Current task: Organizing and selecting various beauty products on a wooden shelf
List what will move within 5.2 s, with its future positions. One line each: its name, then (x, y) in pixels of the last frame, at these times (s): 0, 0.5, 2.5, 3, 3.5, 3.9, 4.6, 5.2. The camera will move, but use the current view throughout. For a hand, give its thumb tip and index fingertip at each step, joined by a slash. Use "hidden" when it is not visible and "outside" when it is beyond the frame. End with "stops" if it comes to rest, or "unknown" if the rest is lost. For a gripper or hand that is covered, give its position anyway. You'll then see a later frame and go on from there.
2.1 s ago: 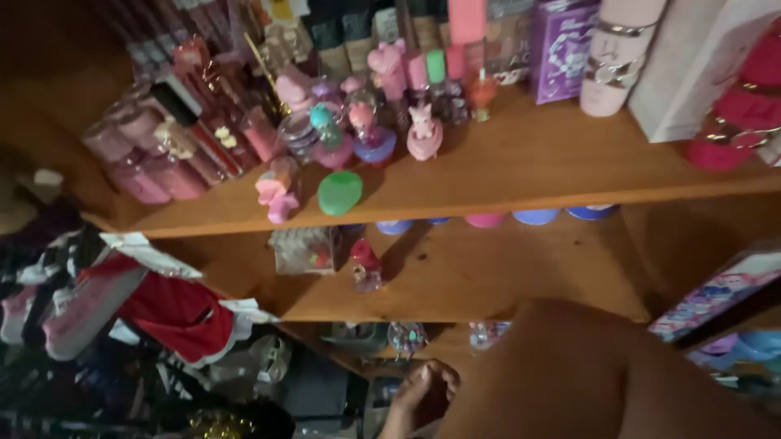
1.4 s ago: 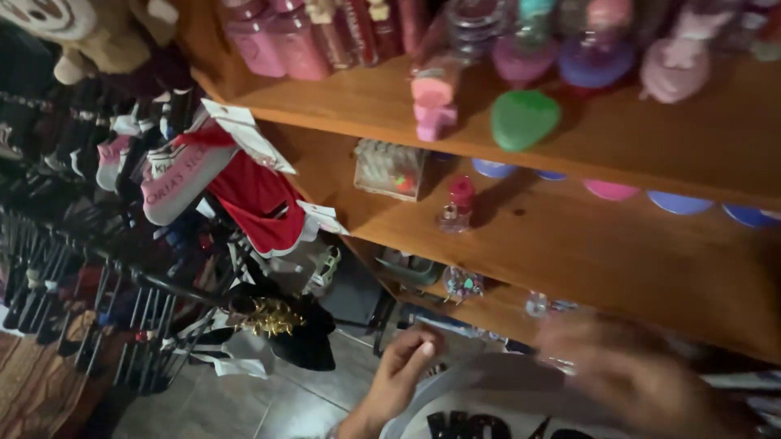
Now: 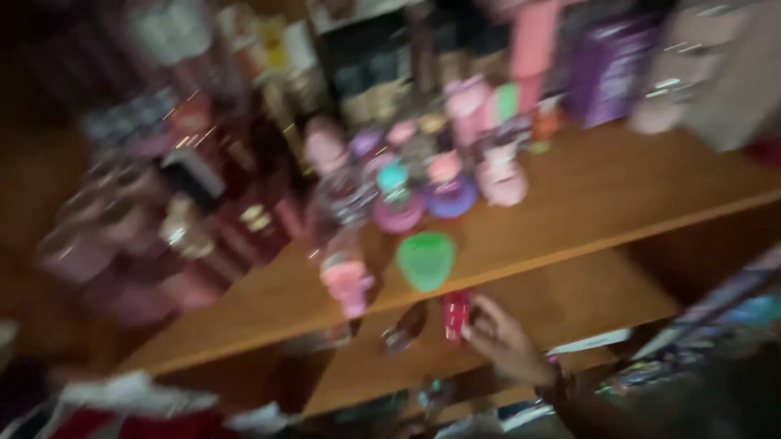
red perfume bottle with gold bands: (456, 317) (596, 357) (705, 85) (688, 106) stops
small clear perfume bottle with gold cap: (397, 338) (397, 338) (397, 338) (397, 338) (397, 338) (386, 347) (389, 351) (427, 366)
right hand: (466, 330)/(462, 297) (611, 383)/(607, 333) unknown

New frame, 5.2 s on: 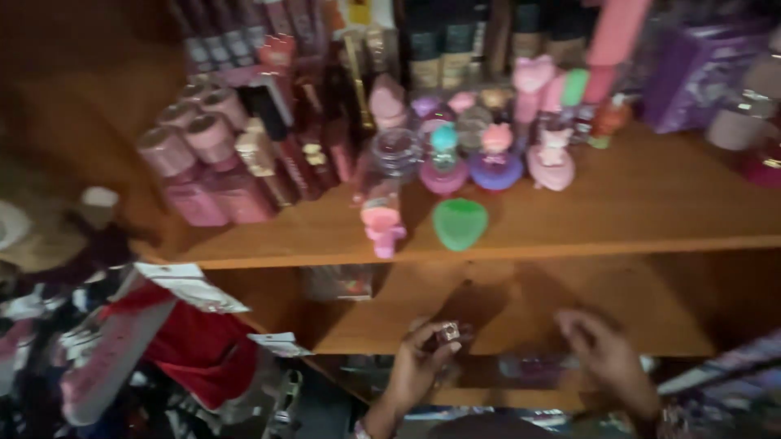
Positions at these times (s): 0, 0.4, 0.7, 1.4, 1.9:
small clear perfume bottle with gold cap: (447, 338) (597, 406) outside (678, 130) (671, 119)
left hand: (457, 343)/(456, 329) (609, 409)/(624, 385) outside (692, 148)/(712, 96) (680, 137)/(694, 88)
right hand: (567, 328)/(558, 320) (575, 303)/(571, 295) (578, 306)/(577, 293) (589, 307)/(586, 305) (592, 310)/(589, 305)

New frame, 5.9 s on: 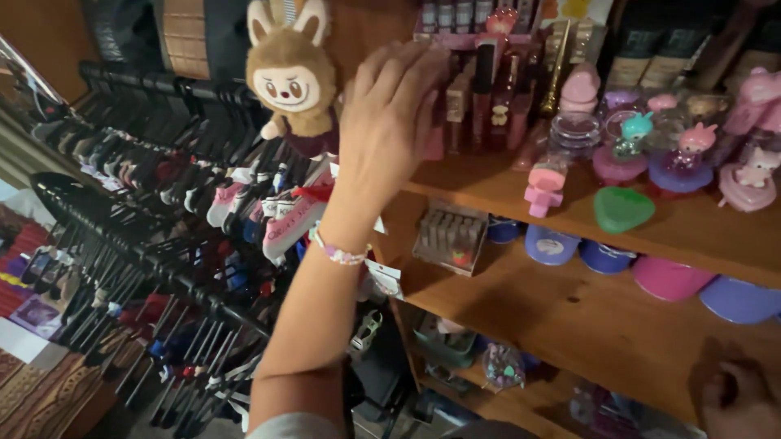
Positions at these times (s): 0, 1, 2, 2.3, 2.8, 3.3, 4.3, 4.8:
small round pink jar: hidden (423, 83) (503, 353) (482, 322) (492, 250) (493, 248) stops
left hand: (429, 87)/(439, 54) (426, 101)/(413, 91) (503, 366)/(500, 343) (466, 365)/(461, 341) (454, 401)/(457, 398) (465, 405)/(470, 403) (470, 349)/(477, 346) (408, 106)/(413, 91)
right hand: (720, 378)/(725, 361) (725, 380)/(727, 363) (507, 378)/(514, 346) (481, 333)/(484, 313) (488, 258)/(499, 250) (494, 258)/(499, 262) (496, 265)/(499, 261) (519, 329)/(528, 303)

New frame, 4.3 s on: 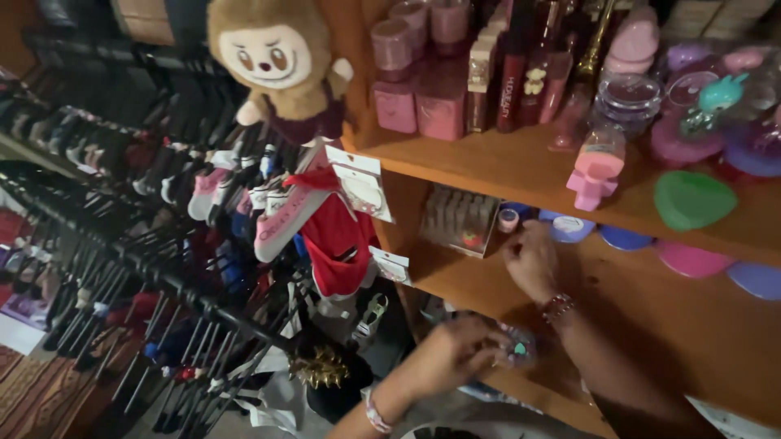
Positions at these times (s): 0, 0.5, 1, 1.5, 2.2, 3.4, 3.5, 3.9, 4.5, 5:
small round pink jar: hidden hidden hidden hidden (514, 335) (504, 241) (503, 241) (502, 238) stops
left hand: (503, 353)/(509, 348) (450, 78)/(459, 56) (444, 15)/(446, 10) unknown
right hand: (513, 246)/(516, 241) (542, 315)/(552, 287) (543, 316)/(549, 293) (542, 317)/(542, 298) (530, 341)/(527, 304) (497, 256)/(512, 237) (496, 258)/(515, 238) (498, 254)/(514, 245) (496, 250)/(523, 258) (503, 242)/(496, 242)

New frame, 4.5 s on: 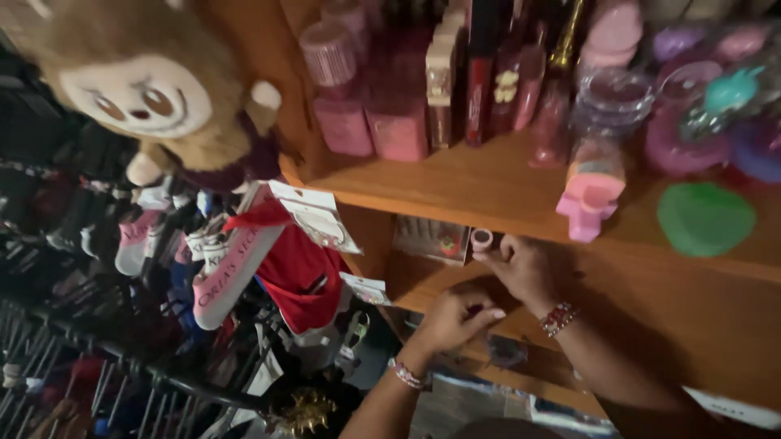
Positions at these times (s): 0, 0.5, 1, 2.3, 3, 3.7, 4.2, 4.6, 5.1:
small round pink jar: (328, 54) (328, 54) (328, 54) (417, 231) (482, 256) stops
left hand: (503, 315)/(491, 318) (506, 306)/(476, 323) (502, 311)/(473, 331) (424, 266)/(417, 251) (500, 267)/(480, 260) stops
right hand: (477, 256)/(507, 261) (484, 247)/(477, 246) (491, 246)/(474, 247) (506, 249)/(504, 267) (495, 272)/(501, 252) (496, 273)/(499, 264) (493, 270)/(499, 259) (499, 275)/(493, 241) (506, 272)/(495, 234)

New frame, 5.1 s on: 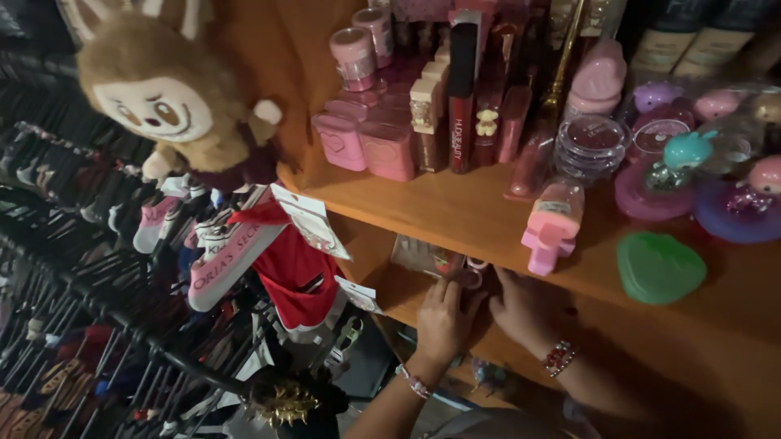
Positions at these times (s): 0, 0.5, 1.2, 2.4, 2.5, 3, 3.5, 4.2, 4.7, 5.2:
small round pink jar: (353, 57) (353, 57) hidden (367, 60) (382, 144) (470, 307) (505, 266) (485, 245) stops
left hand: (482, 292)/(470, 283) (458, 323)/(453, 317) (358, 69)/(366, 30) (367, 105)/(349, 77) (392, 202)/(372, 189) (480, 324)/(454, 307) (461, 301)/(450, 288) (437, 276)/(439, 302) (440, 275)/(440, 303) (432, 339)/(422, 337)
right hand: (497, 298)/(490, 259) (492, 283)/(490, 269) (500, 283)/(496, 274) (503, 286)/(497, 278) (500, 284)/(497, 279) (493, 309)/(485, 287) (498, 283)/(511, 263) (488, 255)/(508, 256) (486, 256)/(505, 264) (512, 261)/(507, 256)

